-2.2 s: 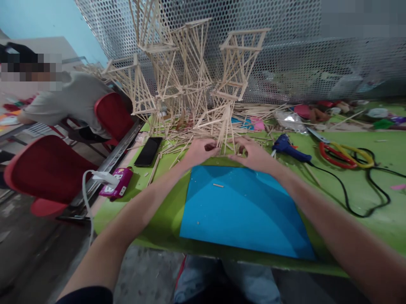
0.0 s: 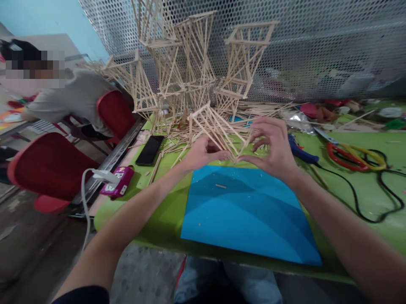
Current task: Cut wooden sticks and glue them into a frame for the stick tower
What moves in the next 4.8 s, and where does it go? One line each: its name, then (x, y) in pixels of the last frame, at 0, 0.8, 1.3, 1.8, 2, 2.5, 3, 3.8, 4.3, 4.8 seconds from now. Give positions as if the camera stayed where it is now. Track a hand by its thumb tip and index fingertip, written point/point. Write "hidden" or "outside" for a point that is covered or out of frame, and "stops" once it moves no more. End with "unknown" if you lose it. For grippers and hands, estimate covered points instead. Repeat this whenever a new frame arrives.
small wooden stick frame: (218, 131) (206, 128) (206, 129) (207, 130) (207, 131) (207, 134) stops
left hand: (231, 154)/(224, 148) (228, 139)/(218, 140) (228, 142)/(220, 141) (230, 143)/(225, 147) (231, 145)/(225, 143) (228, 145)/(224, 144) (229, 148)/(229, 147) stops
right hand: (239, 159)/(248, 129) (240, 145)/(240, 146) (237, 148)/(234, 138) (237, 150)/(233, 142) (238, 149)/(234, 142) (238, 149)/(235, 142) (239, 150)/(236, 144) (239, 151)/(236, 146) (239, 151)/(235, 144) (239, 150)/(235, 142)

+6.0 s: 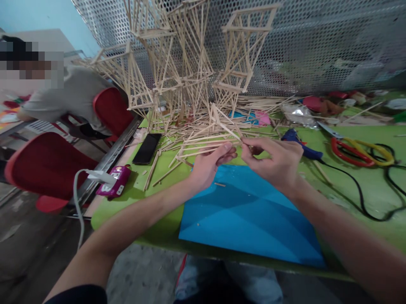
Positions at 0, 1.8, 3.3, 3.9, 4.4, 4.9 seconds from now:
small wooden stick frame: (208, 139) (202, 135) (201, 134) (199, 134) (200, 133) (203, 134)
left hand: (231, 142)/(230, 145) (224, 137)/(224, 139) (227, 141)/(227, 143) (221, 139)/(224, 142) (221, 138)/(222, 142) (224, 140)/(226, 144)
right hand: (245, 144)/(242, 144) (278, 132)/(270, 131) (238, 151)/(244, 134) (229, 150)/(229, 156) (248, 136)/(243, 134) (245, 140)/(238, 136)

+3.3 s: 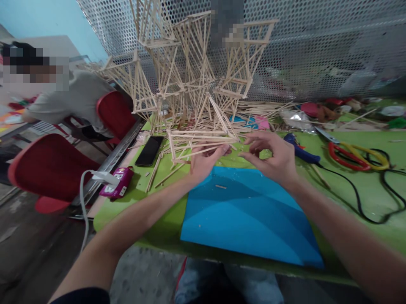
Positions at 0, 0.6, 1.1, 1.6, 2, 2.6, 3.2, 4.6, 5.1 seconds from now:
left hand: (229, 145)/(228, 147) (222, 142)/(225, 146) (223, 141)/(223, 145) (226, 144)/(227, 147) (227, 144)/(226, 148) (231, 142)/(229, 147) (230, 142)/(229, 146) (216, 135)/(225, 144) (205, 131)/(218, 142)
right hand: (238, 154)/(244, 138) (230, 153)/(230, 159) (248, 140)/(244, 137) (246, 143)/(239, 140) (245, 142)/(238, 141) (247, 140)/(242, 137) (247, 141)/(242, 139) (268, 134)/(263, 136) (297, 111)/(295, 116)

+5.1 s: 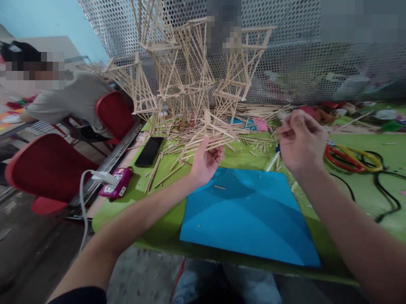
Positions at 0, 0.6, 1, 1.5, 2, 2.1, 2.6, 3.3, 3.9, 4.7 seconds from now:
left hand: (205, 132)/(217, 143) (210, 132)/(222, 144) (211, 132)/(223, 150) (233, 142)/(234, 152) (239, 159)/(238, 157) (241, 163)/(239, 163) (228, 152)/(225, 149) (212, 165)/(213, 162) (213, 162)/(211, 161) (205, 158)/(206, 158)
right hand: (293, 114)/(292, 119) (232, 148)/(232, 146) (236, 144)/(237, 147) (243, 137)/(243, 141) (250, 133)/(248, 140) (257, 129)/(254, 136) (276, 130)/(231, 145) (257, 153)/(213, 163) (254, 158)/(214, 167) (270, 138)/(219, 156)

